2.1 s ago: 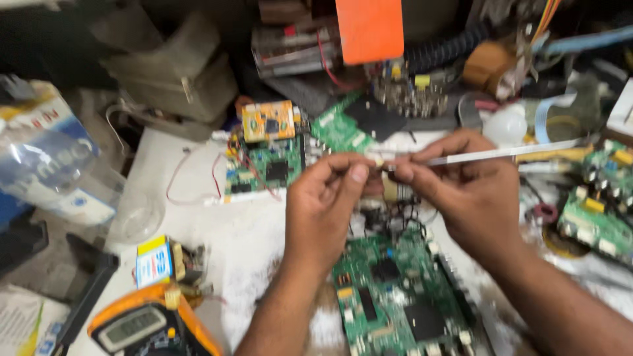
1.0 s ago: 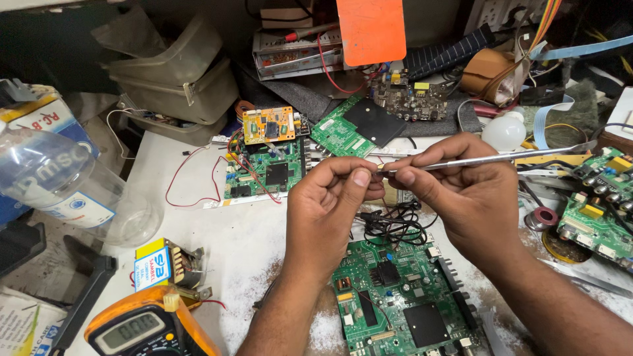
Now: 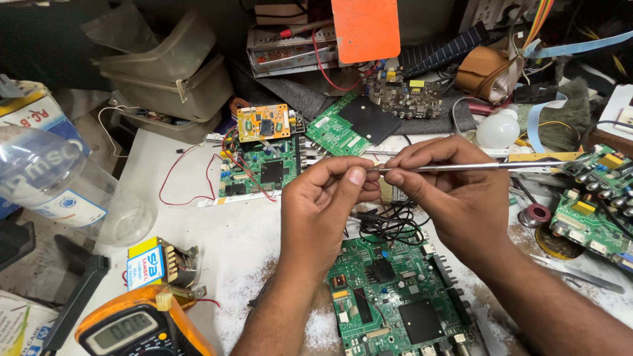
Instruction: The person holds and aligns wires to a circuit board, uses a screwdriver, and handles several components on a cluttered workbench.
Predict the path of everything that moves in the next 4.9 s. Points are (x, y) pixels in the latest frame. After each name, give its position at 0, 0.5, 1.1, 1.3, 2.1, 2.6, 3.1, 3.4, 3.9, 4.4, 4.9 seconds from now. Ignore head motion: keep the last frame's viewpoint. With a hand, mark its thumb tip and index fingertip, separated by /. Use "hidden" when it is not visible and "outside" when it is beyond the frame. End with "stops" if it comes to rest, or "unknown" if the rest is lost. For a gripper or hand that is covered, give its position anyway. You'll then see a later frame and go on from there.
long metal screwdriver: (483, 166) (479, 160) (469, 170) (462, 176) (497, 147) (448, 193) (513, 206) stops
left hand: (357, 173)/(369, 165) (370, 183)/(364, 162) (362, 177)/(366, 162) (363, 173)/(367, 162) (341, 165)/(352, 168) (335, 165)/(348, 169) (333, 162)/(347, 168) (340, 165)/(353, 168) (349, 169)/(357, 169) (356, 173)/(362, 169) (357, 173)/(362, 168)
right hand: (401, 175)/(411, 164) (404, 170)/(409, 162) (399, 174)/(407, 163) (395, 177)/(403, 168) (439, 144)/(414, 160) (453, 191)/(451, 185) (443, 172)/(455, 167) (366, 243)/(357, 203) (381, 194)/(377, 177) (384, 194)/(376, 163) (392, 185)/(391, 131)

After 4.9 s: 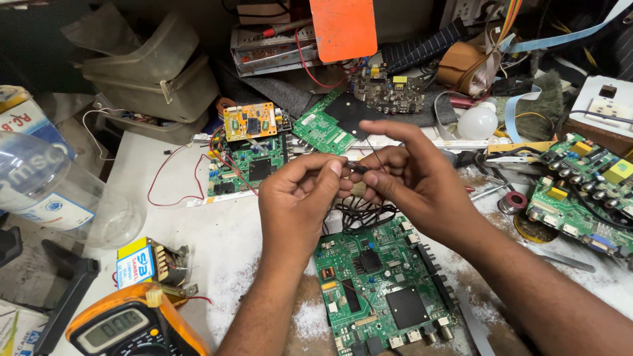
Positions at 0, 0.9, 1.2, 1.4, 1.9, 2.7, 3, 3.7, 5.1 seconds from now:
right hand: (371, 177)/(369, 125) (371, 178)/(360, 151) (370, 177)/(355, 157) (369, 179)/(353, 159) (372, 177)/(356, 155) (364, 188)/(351, 157) (370, 181)/(355, 156) (369, 180)/(361, 153) (371, 176)/(359, 159)

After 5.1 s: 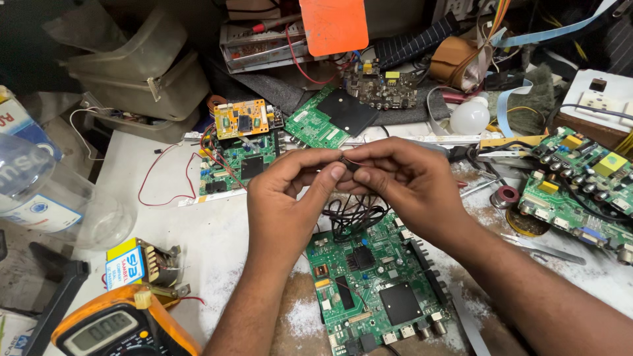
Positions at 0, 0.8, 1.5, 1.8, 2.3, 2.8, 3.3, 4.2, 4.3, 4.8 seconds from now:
black power adapter with tangled cord: (355, 216) (364, 225) (365, 223) (365, 223) (364, 224) (364, 221) (366, 221) (364, 221) (363, 221) (362, 215)
left hand: (336, 170)/(338, 154) (349, 183)/(342, 174) (341, 177)/(339, 169) (341, 175)/(334, 171) (346, 177)/(336, 168) (340, 176)/(339, 166) (340, 174)/(342, 177) (335, 174)/(335, 160) (335, 174)/(335, 164) (333, 171)/(334, 158)

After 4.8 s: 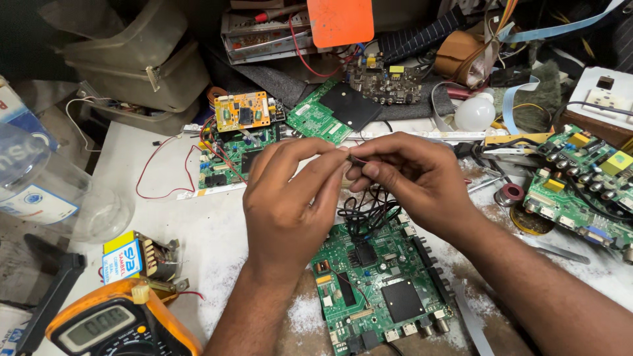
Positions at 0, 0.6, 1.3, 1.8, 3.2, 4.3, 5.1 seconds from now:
black power adapter with tangled cord: (367, 212) (364, 209) (363, 216) (361, 218) (363, 218) (363, 217) (358, 200)
right hand: (370, 169)/(356, 153) (365, 174)/(357, 150) (370, 173)/(364, 153) (368, 172)/(359, 145) (371, 168)/(378, 149) (367, 175)/(372, 151) (374, 163)/(363, 139)

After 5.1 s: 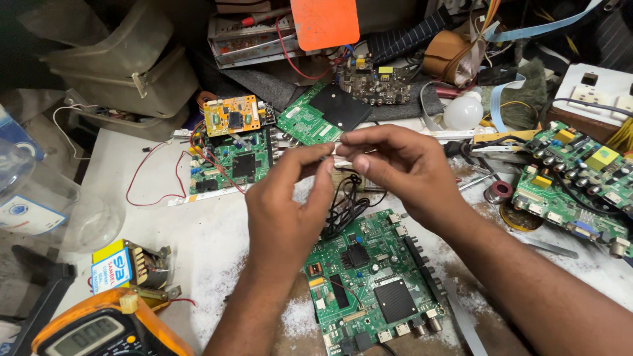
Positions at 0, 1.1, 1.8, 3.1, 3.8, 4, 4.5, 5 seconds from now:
black power adapter with tangled cord: (346, 202) (342, 207) (340, 207) (341, 208) (340, 211) (341, 212) (344, 209) (317, 195)
left hand: (331, 163)/(324, 151) (342, 174)/(338, 157) (340, 179)/(341, 165) (347, 179)/(344, 162) (348, 180)/(342, 164) (346, 178)/(340, 161) (349, 179)/(345, 165) (285, 143)/(277, 136)
right hand: (361, 164)/(350, 140) (362, 164)/(353, 161) (359, 169)/(363, 152) (361, 173)/(359, 162) (358, 176)/(354, 165) (360, 173)/(355, 160) (361, 173)/(360, 163) (413, 152)/(411, 110)

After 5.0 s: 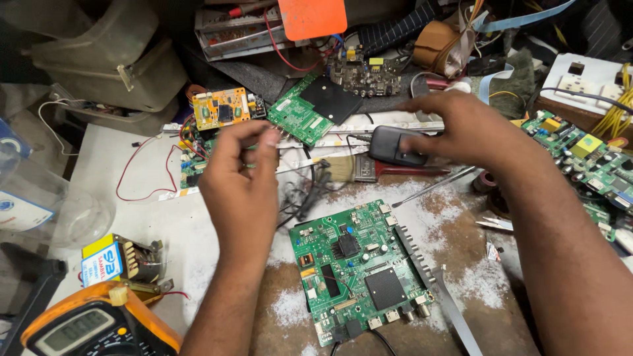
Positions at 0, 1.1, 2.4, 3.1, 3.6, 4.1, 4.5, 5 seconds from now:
black power adapter with tangled cord: (307, 188) (441, 103) (435, 139) (439, 137) (440, 121) (475, 134) (478, 130) (562, 132)
blue and white flat ribbon cable: (485, 85) (485, 85) (485, 85) (485, 85) outside (615, 31) outside (507, 154)
left hand: (273, 135)/(265, 128) (301, 167)/(288, 141) (316, 167)/(310, 141) (317, 171)/(314, 146) (314, 170)/(310, 143) (320, 172)/(317, 144) (327, 167)/(326, 143) (332, 253)/(441, 225)
right hand: (403, 143)/(401, 101) (609, 61)/outside (598, 88)/(584, 48) (544, 81)/(516, 58) outside outside outside (591, 257)/(537, 211)

